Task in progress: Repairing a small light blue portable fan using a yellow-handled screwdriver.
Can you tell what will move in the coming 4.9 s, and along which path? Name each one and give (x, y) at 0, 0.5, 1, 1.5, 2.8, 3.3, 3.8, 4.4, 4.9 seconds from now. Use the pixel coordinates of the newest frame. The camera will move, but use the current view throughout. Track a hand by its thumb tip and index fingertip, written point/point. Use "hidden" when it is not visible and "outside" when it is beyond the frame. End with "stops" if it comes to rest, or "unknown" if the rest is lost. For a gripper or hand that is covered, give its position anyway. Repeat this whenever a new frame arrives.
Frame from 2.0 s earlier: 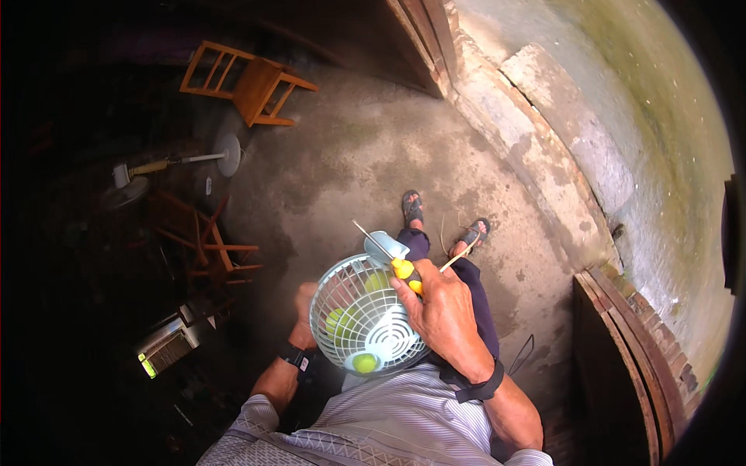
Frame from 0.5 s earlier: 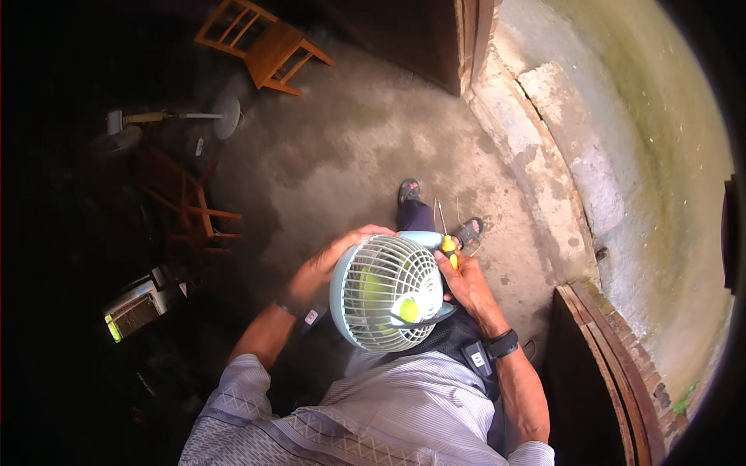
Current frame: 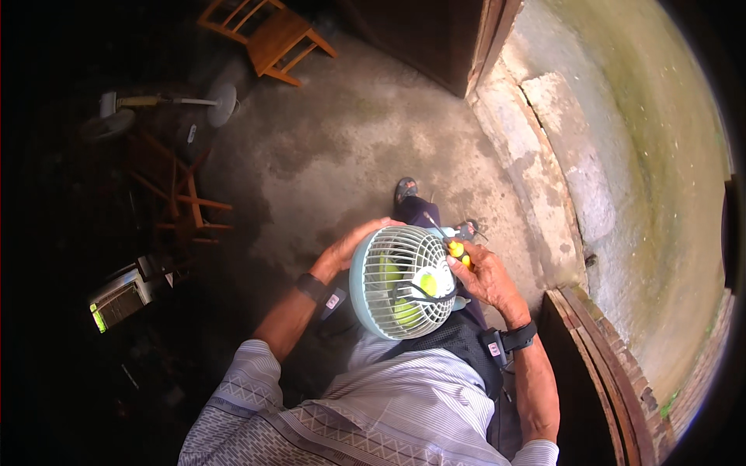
small light blue portable fan: (402, 283) (394, 274) (371, 257) (394, 255) (403, 270) (418, 278) (422, 281) stops
yellow-handled screwdriver: (453, 246) (446, 232) (437, 237) (473, 245) (469, 278) (495, 250) (487, 243) (485, 241) (493, 241)
left hand: (387, 219)/(408, 230) (353, 269)/(351, 227) (345, 193)/(370, 189) (373, 180)/(406, 187) (394, 200)/(422, 210) (426, 210)/(452, 221) (421, 214)/(447, 219) (422, 214)/(447, 226) (427, 208)/(451, 224)
right hand: (450, 261)/(451, 243) (436, 249)/(431, 234) (429, 248)/(431, 267) (456, 262)/(459, 271) (453, 295)/(459, 291) (497, 265)/(500, 242) (480, 260)/(485, 250) (475, 256)/(481, 245) (482, 253)/(479, 246)

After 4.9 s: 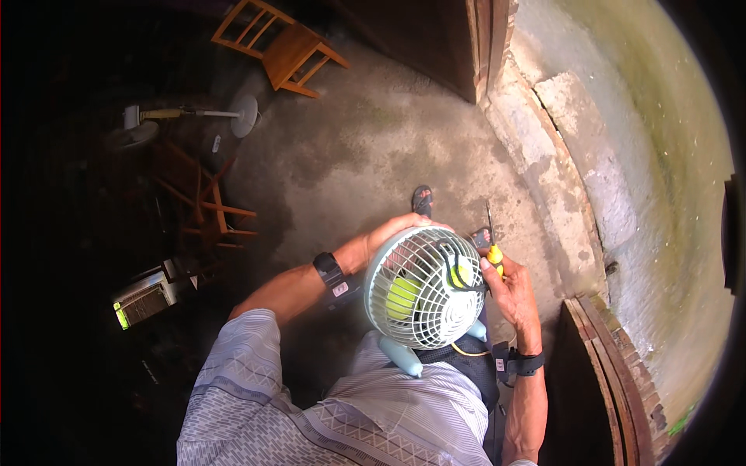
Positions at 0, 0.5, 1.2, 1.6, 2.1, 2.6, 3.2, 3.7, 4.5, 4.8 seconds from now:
small light blue portable fan: (424, 290) (419, 298) (411, 295) (410, 310) (358, 320) (358, 325) (357, 315) (367, 318) (384, 299) (367, 281)
yellow-handled screwdriver: (494, 252) (486, 246) (445, 229) (445, 217) (463, 212) (410, 225) (397, 214) (401, 219) (417, 205) (394, 169)
left hand: (427, 220)/(453, 235) (416, 239)/(439, 227) (378, 206)/(412, 228) (385, 198)/(406, 230) (296, 230)/(330, 233) (304, 247)/(335, 233) (304, 308)/(325, 258) (320, 308)/(337, 258) (332, 231)/(372, 228) (316, 220)/(357, 219)
right hand: (482, 263)/(481, 256) (474, 258)/(464, 258) (444, 235)/(431, 246) (440, 236)/(431, 248) (449, 228)/(464, 212) (385, 254)/(382, 234) (381, 238)/(390, 234) (388, 242)/(401, 237) (401, 216)/(410, 227) (383, 180)/(397, 206)

